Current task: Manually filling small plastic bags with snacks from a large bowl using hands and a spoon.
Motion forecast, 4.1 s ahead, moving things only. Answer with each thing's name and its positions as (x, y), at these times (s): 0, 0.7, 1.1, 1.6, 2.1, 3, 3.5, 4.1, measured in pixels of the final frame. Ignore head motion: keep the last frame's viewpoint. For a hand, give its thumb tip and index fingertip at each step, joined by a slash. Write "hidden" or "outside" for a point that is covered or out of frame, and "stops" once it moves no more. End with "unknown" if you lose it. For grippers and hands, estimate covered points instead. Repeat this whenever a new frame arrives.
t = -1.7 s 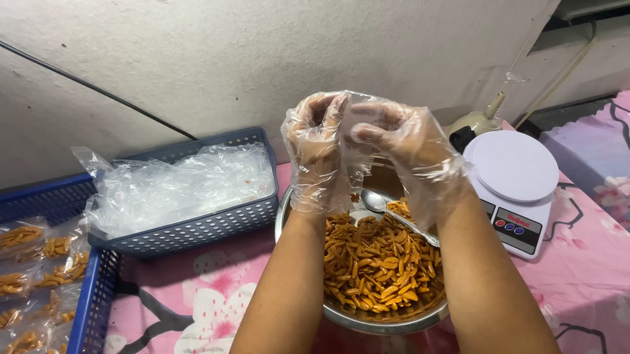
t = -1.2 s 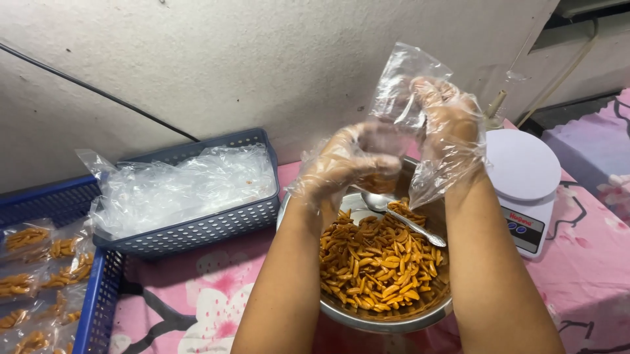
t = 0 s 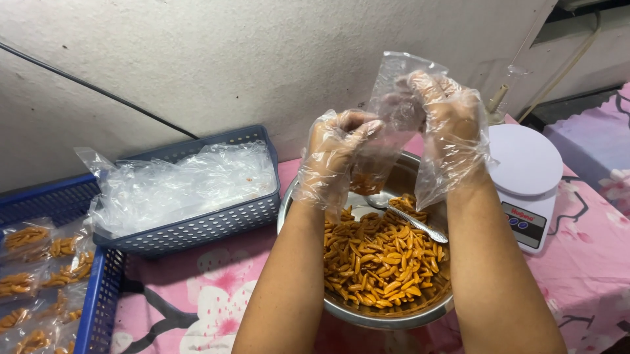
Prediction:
small clear plastic snack bag: (388, 123) (384, 138) (379, 144) (374, 136) (373, 135) (374, 132) (372, 128) (363, 123)
left hand: (380, 125)/(378, 119) (376, 122)/(379, 119) (382, 116)/(384, 115) (367, 109)/(363, 105) (360, 105)/(339, 91) (369, 114)/(360, 111) (363, 114)/(361, 117) (377, 104)/(352, 104)
right hand: (392, 127)/(384, 110) (403, 122)/(393, 103) (400, 125)/(391, 104) (387, 100)/(382, 87) (378, 116)/(382, 110) (374, 101)/(373, 91) (377, 97)/(379, 78) (371, 94)/(376, 105)

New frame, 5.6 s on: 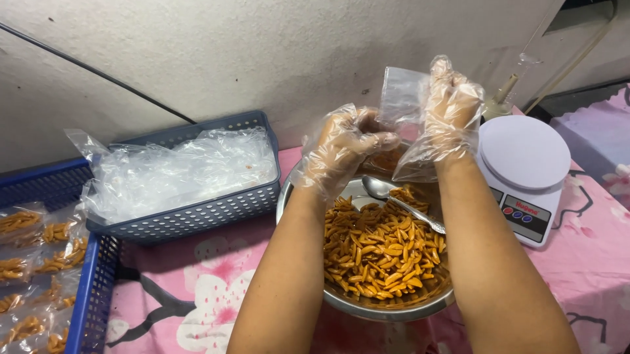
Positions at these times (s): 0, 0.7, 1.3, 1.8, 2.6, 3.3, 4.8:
small clear plastic snack bag: (397, 120) (390, 113) (391, 124) (395, 126) (385, 127) (370, 120) (367, 111)
left hand: (409, 144)/(406, 127) (383, 110)/(379, 100) (387, 127)/(379, 86) (385, 135)/(386, 108) (380, 117)/(376, 110) (358, 107)/(362, 99) (378, 98)/(368, 100)
right hand: (425, 70)/(429, 82) (411, 82)/(413, 63) (392, 92)/(405, 75) (382, 94)/(389, 82) (380, 104)/(385, 103) (375, 133)/(355, 93) (379, 98)/(374, 85)

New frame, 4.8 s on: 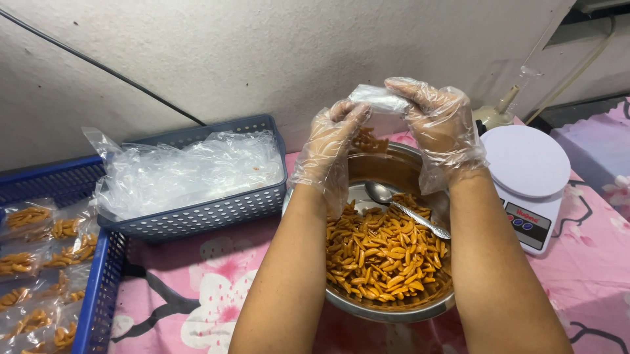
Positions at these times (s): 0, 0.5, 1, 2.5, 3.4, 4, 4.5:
small clear plastic snack bag: (374, 119) (364, 116) (357, 121) (355, 125) (359, 133) (362, 138) (364, 130)
left hand: (385, 107)/(376, 108) (365, 98)/(352, 96) (354, 87)/(343, 93) (334, 95)/(344, 108) (349, 119)/(347, 108) (349, 101)/(342, 135) (339, 93)/(352, 111)
right hand: (386, 107)/(381, 93) (378, 105)/(370, 96) (359, 125)/(353, 122) (381, 114)/(383, 111) (366, 98)/(365, 110) (386, 131)/(385, 120) (367, 101)/(376, 100)

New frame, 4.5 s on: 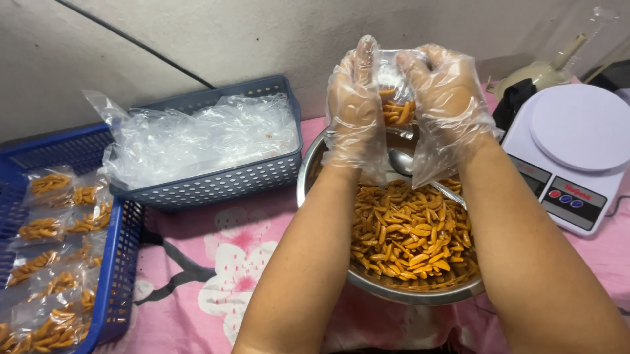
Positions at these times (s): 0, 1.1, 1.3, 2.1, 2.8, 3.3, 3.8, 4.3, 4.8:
small clear plastic snack bag: (395, 89) (420, 75) (417, 67) (405, 76) (408, 83) (403, 89) (413, 88) (415, 86) (409, 84)
left hand: (368, 41)/(382, 66) (419, 79)/(411, 65) (408, 68)/(404, 54) (402, 58)/(401, 56) (390, 83)/(391, 48) (394, 67)/(396, 61) (400, 60)/(396, 51) (405, 63)/(389, 50) (399, 72)/(396, 45)
right hand: (402, 52)/(411, 52) (444, 51)/(469, 51) (441, 66)/(436, 63) (436, 55)/(448, 75) (431, 56)/(426, 39) (419, 67)/(418, 50) (425, 63)/(423, 39) (433, 64)/(429, 45) (442, 67)/(427, 52)

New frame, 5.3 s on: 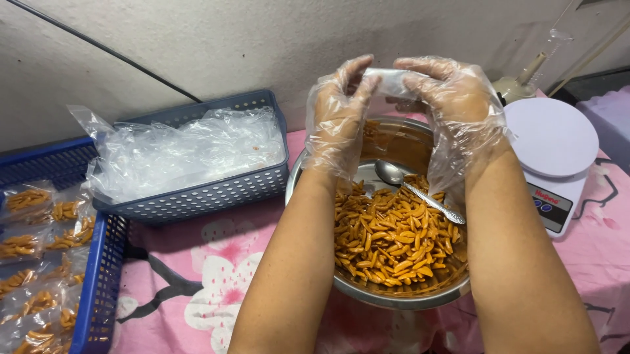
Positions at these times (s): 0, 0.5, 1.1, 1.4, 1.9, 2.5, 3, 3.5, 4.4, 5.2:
left hand: (378, 79)/(373, 59) (380, 78)/(378, 87) (385, 93)/(381, 87) (383, 96)/(374, 74) (383, 93)/(369, 70) (376, 83)/(368, 79) (373, 74)/(368, 72) (389, 84)/(384, 84) (387, 98)/(387, 64) (376, 78)/(374, 83)
right hand: (401, 81)/(395, 65) (396, 79)/(389, 68) (409, 79)/(399, 65) (407, 82)/(397, 67) (394, 89)/(393, 66) (385, 99)/(389, 62) (388, 101)/(390, 82) (392, 83)/(391, 89) (395, 90)/(395, 95) (390, 85)/(385, 87)

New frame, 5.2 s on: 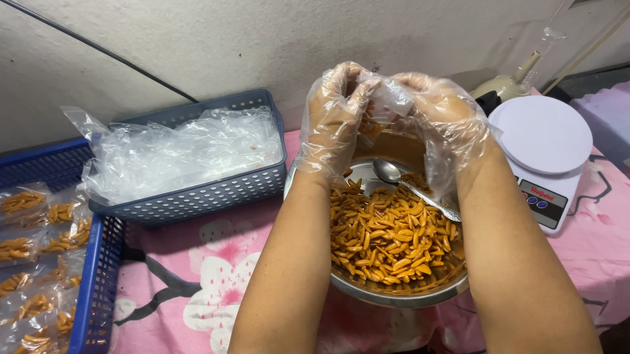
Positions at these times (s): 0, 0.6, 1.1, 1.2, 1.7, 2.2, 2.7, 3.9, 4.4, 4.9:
small clear plastic snack bag: (380, 106) (370, 106) (369, 104) (371, 104) (375, 101) (395, 89) (388, 83) (383, 94) (375, 92) (375, 104)
left hand: (373, 78)/(370, 83) (369, 73)/(357, 65) (358, 72)/(357, 93) (356, 72)/(351, 95) (349, 68)/(352, 48) (387, 89)/(384, 57) (369, 89)/(372, 59) (367, 75)/(374, 61) (369, 66)/(370, 73) (354, 68)/(358, 99)
right hand: (387, 85)/(381, 87) (380, 90)/(371, 93) (379, 76)/(374, 74) (381, 71)/(374, 81) (391, 73)/(380, 67) (420, 58)/(409, 59) (389, 89)/(393, 51) (392, 71)/(389, 67) (386, 64)/(387, 81) (392, 57)/(396, 93)

